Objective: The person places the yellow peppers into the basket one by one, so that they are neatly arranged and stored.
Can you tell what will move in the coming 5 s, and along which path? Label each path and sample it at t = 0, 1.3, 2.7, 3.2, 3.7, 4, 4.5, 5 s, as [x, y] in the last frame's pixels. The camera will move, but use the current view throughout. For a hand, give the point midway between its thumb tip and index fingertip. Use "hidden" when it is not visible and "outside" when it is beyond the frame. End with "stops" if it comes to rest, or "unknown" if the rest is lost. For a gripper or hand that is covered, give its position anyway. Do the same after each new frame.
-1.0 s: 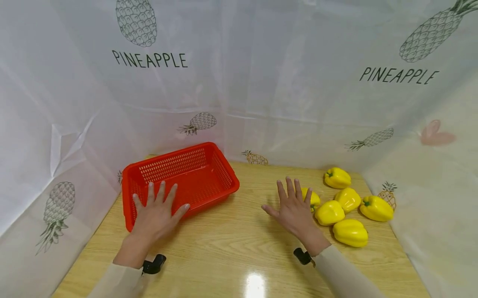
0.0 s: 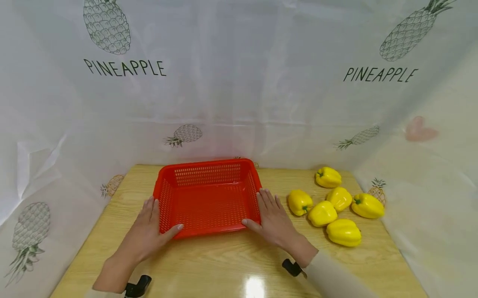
red plastic basket: [208, 199] hidden [226, 203] stops
yellow bell pepper: [322, 214] [322, 214] [321, 211] [318, 207] [315, 203] [311, 197] [300, 188] [277, 176]
right hand: [251, 208] [284, 208] [323, 213] [323, 210] [322, 206] [317, 199] [306, 189] [281, 179]

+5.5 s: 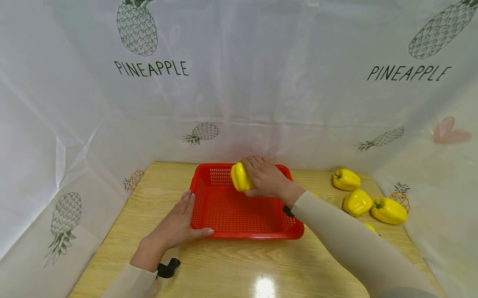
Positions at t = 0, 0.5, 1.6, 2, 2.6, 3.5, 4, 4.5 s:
yellow bell pepper: [241, 177] [223, 186] [218, 191] stops
right hand: [243, 178] [223, 187] [216, 193] [215, 192] [215, 192] [232, 186] [253, 182] [275, 175]

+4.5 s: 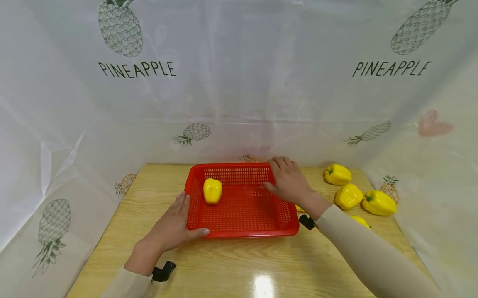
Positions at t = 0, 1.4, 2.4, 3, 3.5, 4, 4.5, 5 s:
yellow bell pepper: [359, 223] [354, 228] [348, 222] [341, 214] [335, 207] [324, 196] [312, 189] [289, 176]
right hand: [268, 173] [355, 232] [353, 226] [345, 219] [340, 210] [329, 198] [317, 192] [293, 178]

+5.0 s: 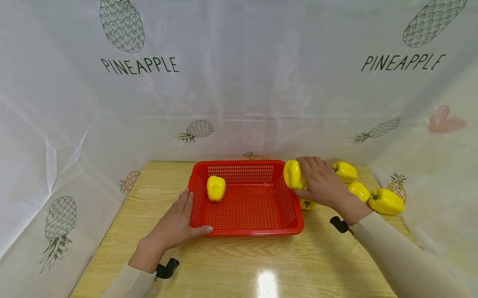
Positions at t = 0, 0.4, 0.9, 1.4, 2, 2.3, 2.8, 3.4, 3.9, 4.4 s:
yellow bell pepper: [294, 175] [266, 168] [245, 171] [240, 182] [238, 186] stops
right hand: [298, 177] [268, 169] [246, 172] [241, 184] [238, 187] [237, 188] [237, 189] [237, 190] [237, 190] [243, 180]

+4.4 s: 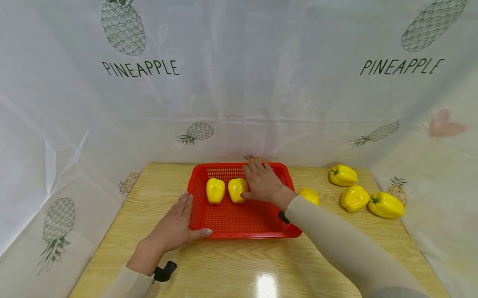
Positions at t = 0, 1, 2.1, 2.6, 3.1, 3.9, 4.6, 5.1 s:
yellow bell pepper: [308, 198] [308, 198] [316, 197] [322, 196] [322, 196] [324, 197] [317, 191] [313, 184]
right hand: [243, 182] [309, 188] [327, 201] [326, 197] [325, 198] [328, 199] [322, 193] [319, 186]

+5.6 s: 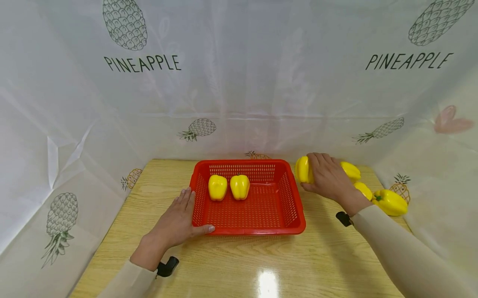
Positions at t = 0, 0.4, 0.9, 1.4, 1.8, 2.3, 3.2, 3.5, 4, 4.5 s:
yellow bell pepper: [305, 171] [283, 171] [272, 181] [266, 185] stops
right hand: [308, 172] [285, 173] [272, 183] [266, 186] [266, 189] [266, 190] [264, 188] [266, 186] [280, 178] [313, 176]

